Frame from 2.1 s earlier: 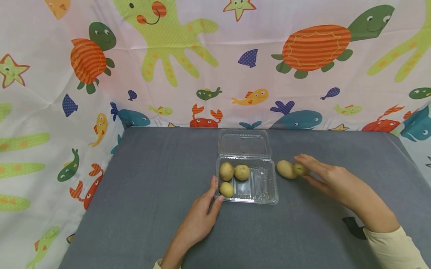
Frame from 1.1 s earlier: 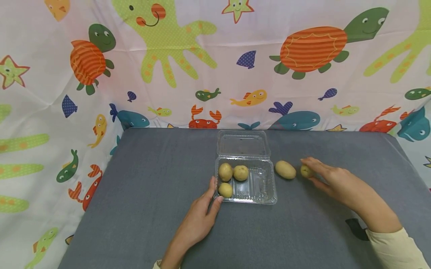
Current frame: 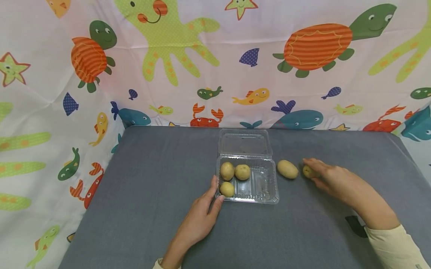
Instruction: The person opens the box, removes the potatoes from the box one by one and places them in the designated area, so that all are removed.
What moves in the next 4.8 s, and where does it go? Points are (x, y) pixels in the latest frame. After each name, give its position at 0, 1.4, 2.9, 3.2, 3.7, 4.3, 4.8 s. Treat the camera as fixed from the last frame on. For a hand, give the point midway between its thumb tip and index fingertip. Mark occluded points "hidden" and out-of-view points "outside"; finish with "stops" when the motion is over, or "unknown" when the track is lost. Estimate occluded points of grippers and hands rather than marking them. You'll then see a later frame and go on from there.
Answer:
right hand: (308, 171) (305, 168) (297, 166) (292, 165) (278, 164) (261, 168) (248, 176)

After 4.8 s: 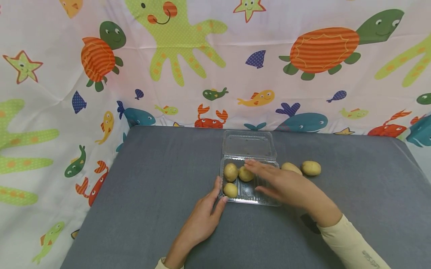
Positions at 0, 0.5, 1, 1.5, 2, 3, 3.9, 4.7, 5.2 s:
speckled yellow potato: (246, 174) (246, 174) (246, 174) (246, 177) (246, 181) (249, 183) (254, 179) (263, 175) (273, 169)
right hand: (252, 177) (249, 178) (248, 177) (246, 180) (244, 182) (248, 184) (254, 180) (264, 176) (275, 171)

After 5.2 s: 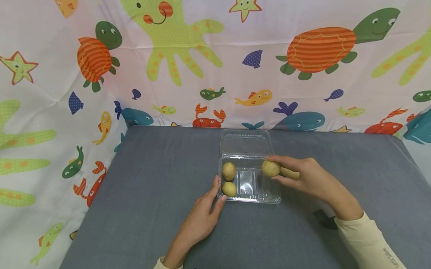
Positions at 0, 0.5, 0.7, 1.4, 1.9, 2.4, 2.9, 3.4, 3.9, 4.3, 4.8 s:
speckled yellow potato: (271, 168) (277, 168) (280, 167) (290, 169) (298, 171) (307, 169) (313, 169) (322, 170) (328, 171) (330, 173) (331, 174)
right hand: (272, 170) (278, 169) (280, 169) (291, 170) (298, 172) (306, 171) (312, 171) (320, 171) (325, 173) (327, 175) (329, 175)

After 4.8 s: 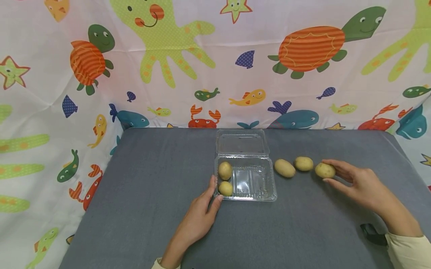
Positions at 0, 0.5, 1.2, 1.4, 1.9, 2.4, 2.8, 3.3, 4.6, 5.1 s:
right hand: (323, 172) (322, 172) (325, 173) (324, 172) (322, 173) (321, 173) (320, 171) (304, 173) (234, 173) (228, 174)

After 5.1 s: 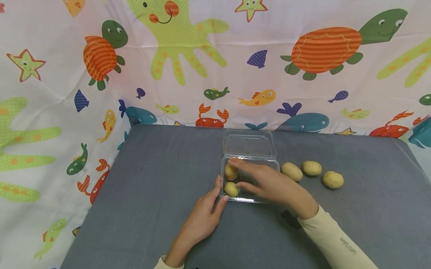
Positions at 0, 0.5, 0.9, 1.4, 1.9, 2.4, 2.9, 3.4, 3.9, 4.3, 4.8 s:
oval tan potato: (231, 172) (231, 172) (231, 173) (231, 174) (231, 174) (232, 175) (239, 175) (245, 175) (253, 174) (258, 176) (267, 177)
right hand: (235, 174) (233, 174) (233, 173) (233, 175) (232, 175) (234, 175) (241, 175) (247, 174) (255, 173) (259, 175) (268, 177)

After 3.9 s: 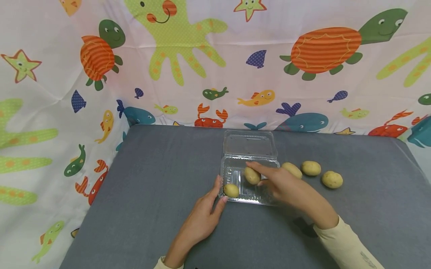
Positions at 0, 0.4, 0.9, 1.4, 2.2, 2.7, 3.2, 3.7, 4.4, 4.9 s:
oval tan potato: (252, 175) (258, 176) (266, 178) (273, 181) (288, 183) (292, 186) (294, 192) (295, 196) (295, 198) (295, 199)
right hand: (254, 174) (259, 176) (268, 177) (275, 181) (288, 182) (292, 185) (295, 192) (294, 195) (295, 197) (295, 198)

